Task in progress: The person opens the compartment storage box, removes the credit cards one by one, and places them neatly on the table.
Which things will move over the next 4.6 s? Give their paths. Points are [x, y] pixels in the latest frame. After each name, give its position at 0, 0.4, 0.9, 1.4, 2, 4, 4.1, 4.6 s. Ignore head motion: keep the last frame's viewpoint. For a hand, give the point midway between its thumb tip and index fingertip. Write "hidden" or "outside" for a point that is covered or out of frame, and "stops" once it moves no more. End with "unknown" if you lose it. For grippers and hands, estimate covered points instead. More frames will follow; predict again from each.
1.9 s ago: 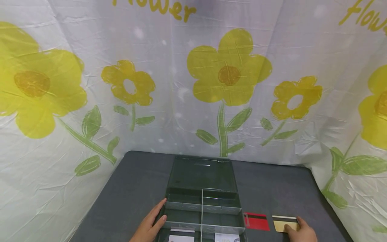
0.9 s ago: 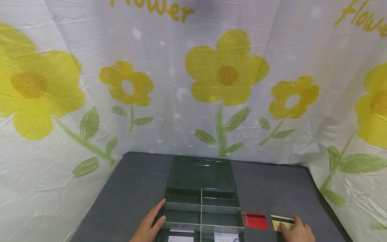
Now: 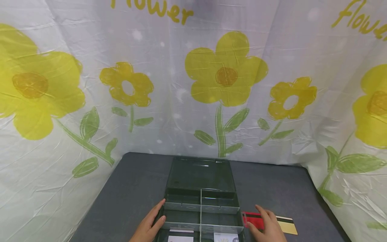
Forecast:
white card with gold lettering and emblem: [226, 239] [226, 239] [226, 239] [226, 239] [215, 238] stops
right hand: [246, 217] [232, 223] [221, 232] unknown

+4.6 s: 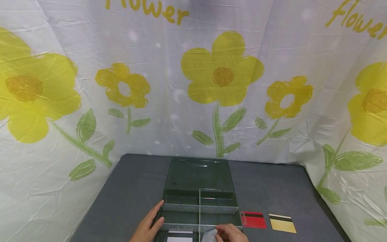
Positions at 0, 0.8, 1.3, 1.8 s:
white card with gold lettering and emblem: [210, 237] [208, 236] [211, 234] [217, 230]
right hand: [211, 231] [206, 230] [211, 226] [222, 221]

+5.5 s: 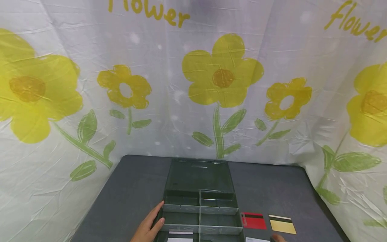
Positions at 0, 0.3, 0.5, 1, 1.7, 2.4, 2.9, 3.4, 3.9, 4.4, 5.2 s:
white card with black stripe: [180, 239] [180, 239] [180, 239] [180, 239] [180, 239] [180, 239] [180, 239] [171, 238] [170, 237] [168, 237] [166, 235]

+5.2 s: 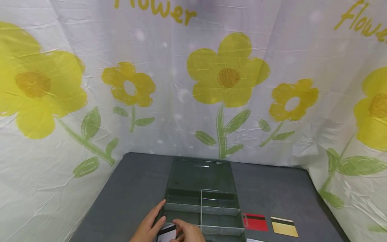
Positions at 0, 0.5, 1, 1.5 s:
white card with black stripe: [168, 234] [172, 233] [183, 231] [196, 229]
right hand: [168, 233] [176, 231] [188, 227] [203, 222]

